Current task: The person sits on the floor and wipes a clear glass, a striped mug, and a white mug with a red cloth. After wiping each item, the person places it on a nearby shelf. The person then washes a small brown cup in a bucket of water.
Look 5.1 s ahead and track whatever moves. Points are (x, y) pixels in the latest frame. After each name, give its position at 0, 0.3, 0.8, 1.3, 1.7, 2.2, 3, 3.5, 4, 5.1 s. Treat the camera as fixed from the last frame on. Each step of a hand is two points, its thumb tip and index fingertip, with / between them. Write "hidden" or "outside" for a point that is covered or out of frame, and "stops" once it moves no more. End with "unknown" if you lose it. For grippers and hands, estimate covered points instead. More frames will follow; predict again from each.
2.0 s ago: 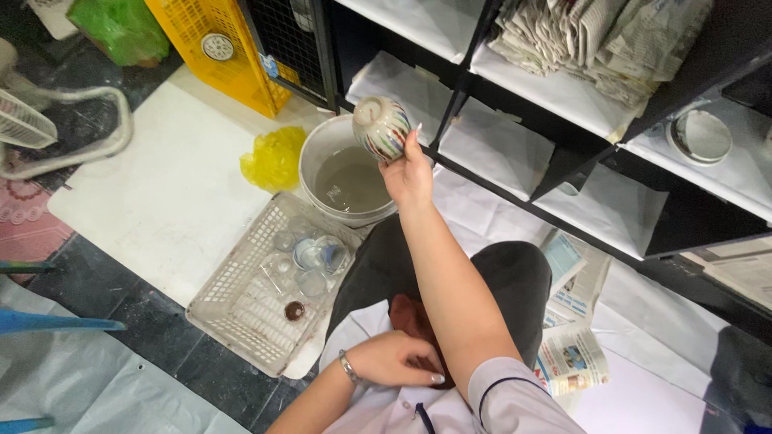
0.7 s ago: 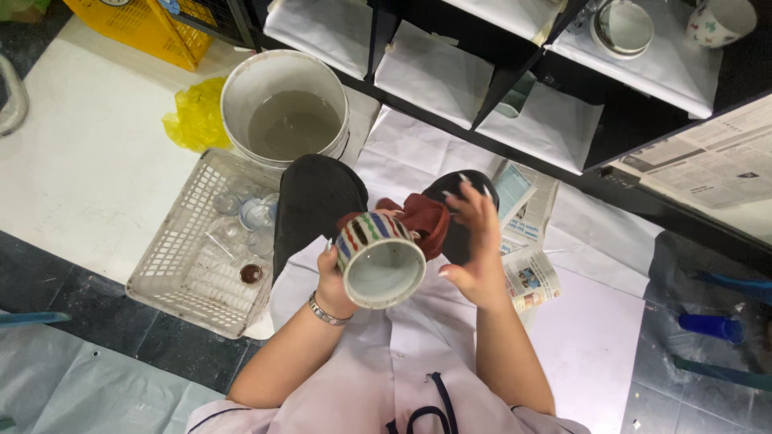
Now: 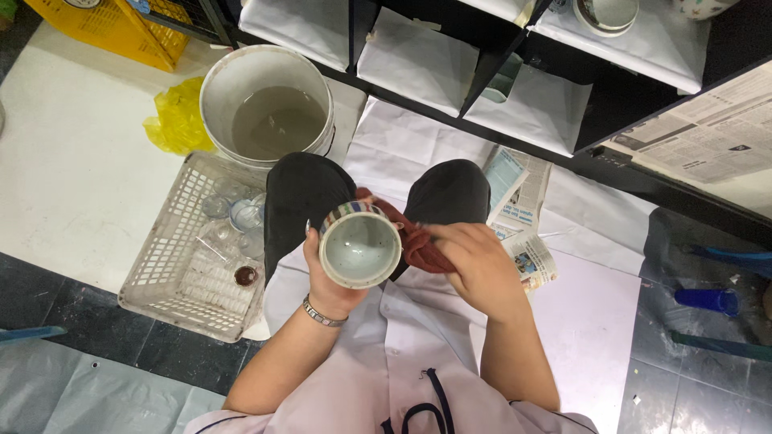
striped ceramic mug: (359, 245) (359, 243) (367, 229) (370, 231) (372, 233) (374, 235) hidden hidden hidden hidden
red cloth: (416, 242) (418, 257) (503, 269) (417, 238) (397, 244) (393, 243) (413, 253) (419, 236) (415, 249) (417, 232)
left hand: (305, 225)/(369, 204) (309, 222)/(365, 198) (329, 223)/(348, 197) (396, 226)/(423, 223) (386, 224)/(411, 214) (377, 229)/(390, 218) (407, 266)/(400, 234) (321, 225)/(310, 205) (411, 260)/(417, 214) (420, 268)/(407, 195)
right hand: (449, 269)/(434, 246) (443, 281)/(429, 261) (515, 300)/(493, 244) (431, 224)/(441, 164) (409, 273)/(427, 190) (387, 290)/(409, 219) (429, 254)/(426, 213) (408, 271)/(441, 212) (402, 280)/(426, 219) (414, 295)/(415, 227)

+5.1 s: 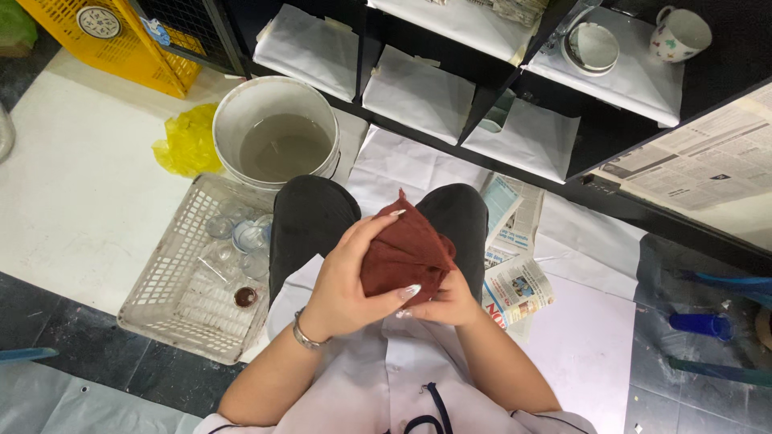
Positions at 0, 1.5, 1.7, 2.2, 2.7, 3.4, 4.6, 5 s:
striped ceramic mug: hidden hidden (413, 308) (392, 248) (392, 247) (393, 226) (415, 243) (405, 245)
red cloth: (404, 256) (409, 271) (432, 277) (427, 265) (427, 258) (427, 242) (467, 226) (463, 226)
left hand: (407, 291)/(394, 220) (402, 276)/(390, 232) (430, 313)/(414, 239) (398, 247)/(401, 222) (405, 256)/(398, 216) (387, 219)/(397, 190) (416, 264)/(398, 212) (382, 248)/(379, 218)
right hand: (403, 318)/(403, 250) (405, 322)/(398, 263) (455, 272)/(419, 250) (399, 288)/(391, 257) (409, 289)/(394, 234) (439, 279)/(414, 199) (461, 232)/(457, 202) (445, 237)/(446, 221)

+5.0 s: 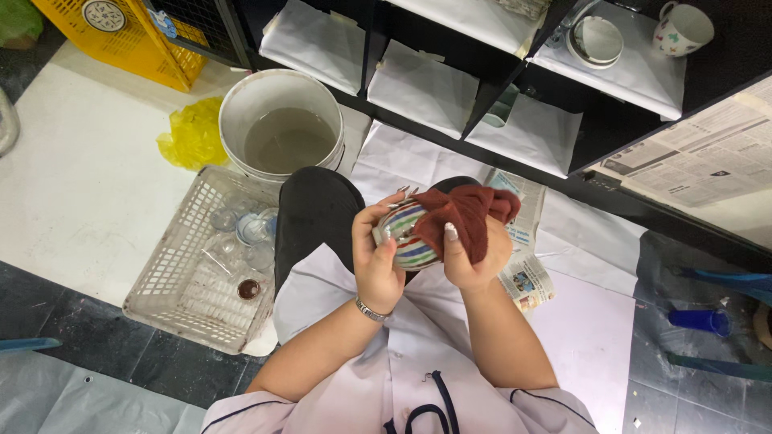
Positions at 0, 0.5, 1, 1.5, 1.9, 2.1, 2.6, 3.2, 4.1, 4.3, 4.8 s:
striped ceramic mug: (411, 234) (403, 297) (430, 263) (467, 221) (586, 114) (627, 28) (592, 13) (583, 11) stops
red cloth: (468, 216) (494, 228) (436, 236) (436, 212) (413, 226) (402, 247) (368, 272) (381, 275) (365, 285) (369, 284) (385, 281)
round ceramic mug lid: (595, 41) (595, 41) (595, 41) (595, 41) (595, 41) (595, 41) (595, 41) (595, 41) (585, 11) outside outside
left hand: (389, 237)/(386, 208) (378, 251)/(424, 211) (390, 235)/(421, 231) (414, 226)/(440, 221) (394, 242)/(396, 238) (367, 272)/(368, 268) (344, 287)/(347, 283) (389, 263)/(394, 259) (332, 287)/(339, 283) (346, 279)/(354, 276) (390, 265)/(398, 261)
right hand: (451, 226)/(451, 210) (451, 252)/(475, 241) (463, 260)/(466, 230) (448, 280)/(469, 247) (559, 196)/(573, 189) (592, 107)/(607, 102) (562, 56)/(582, 58) (556, 76)/(587, 56) (520, 110)/(543, 83) (545, 99)/(570, 72) (552, 79)/(575, 68)

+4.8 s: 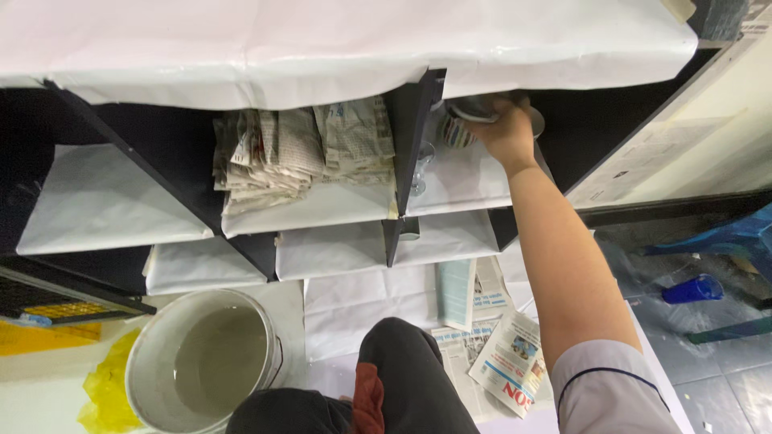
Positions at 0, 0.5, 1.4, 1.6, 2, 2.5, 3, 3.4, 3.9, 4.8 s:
red cloth: (367, 399) (367, 398) (342, 397) (344, 419) outside outside outside outside outside outside
white mug with colorful motifs: (534, 121) (534, 121) (510, 105) (499, 165) outside (127, 361) outside outside outside outside
round ceramic mug lid: (474, 108) (463, 101) outside outside outside outside outside outside outside hidden
left hand: (366, 376)/(373, 368) (365, 377)/(374, 369) (318, 415)/(328, 415) outside outside outside outside outside outside outside
right hand: (460, 123)/(480, 101) (451, 121)/(481, 89) (496, 127)/(507, 127) (490, 171)/(496, 170) (350, 258)/(347, 252) (211, 265)/(200, 265) outside outside outside outside

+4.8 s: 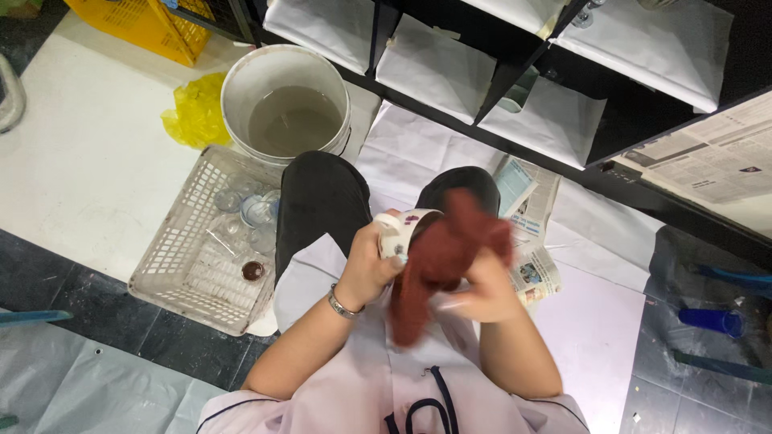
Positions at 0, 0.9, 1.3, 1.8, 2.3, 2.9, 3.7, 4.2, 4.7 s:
red cloth: (446, 259) (459, 305) (454, 319) (471, 316) (482, 226) (473, 234) (436, 287) (437, 266) (445, 287)
white mug with colorful motifs: (407, 234) (453, 259) (461, 274) (457, 270) (446, 255) (427, 250) (481, 249) (485, 240) (478, 242)
left hand: (401, 259)/(411, 228) (438, 286)/(435, 225) (427, 370)/(448, 229) (452, 332)/(439, 231) (441, 323)/(433, 225) (391, 233)/(419, 215) (414, 276)/(399, 258) (442, 286)/(433, 248) (447, 268)/(446, 258)
right hand: (427, 300)/(447, 234) (444, 269)/(420, 232) (452, 263)/(424, 233) (448, 280)/(421, 247) (448, 306)/(435, 243) (406, 307)/(412, 254) (482, 290)/(477, 226) (480, 283)/(484, 213) (492, 281)/(487, 219)

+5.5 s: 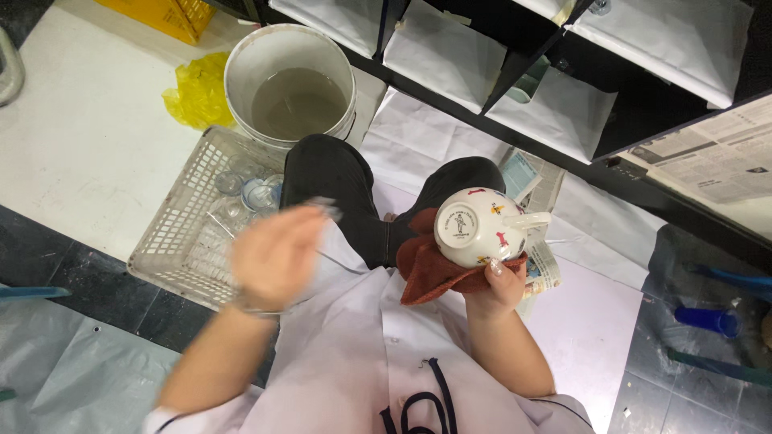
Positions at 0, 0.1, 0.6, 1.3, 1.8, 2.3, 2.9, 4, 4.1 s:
red cloth: (437, 268) (437, 269) (424, 268) (444, 262) (444, 260) (454, 225) (456, 236) (443, 243) (422, 271)
white mug with colorful motifs: (480, 227) (480, 229) (465, 223) (495, 259) (470, 225) (481, 218) (496, 205) (492, 214) (473, 217)
left hand: (311, 223)/(307, 222) (212, 228)/(209, 221) (159, 304)/(102, 285) (434, 267)/(434, 274) (447, 304)/(456, 237) (469, 252)/(463, 184) (209, 289)/(210, 237) (397, 165)/(393, 118) (417, 163)/(398, 120)
right hand: (490, 267)/(478, 205) (491, 265)/(484, 202) (475, 264)/(465, 198) (483, 285)/(494, 221) (466, 256)/(472, 223) (477, 233)/(475, 204) (506, 223)/(505, 194) (499, 236)/(501, 182) (502, 242)/(471, 178)

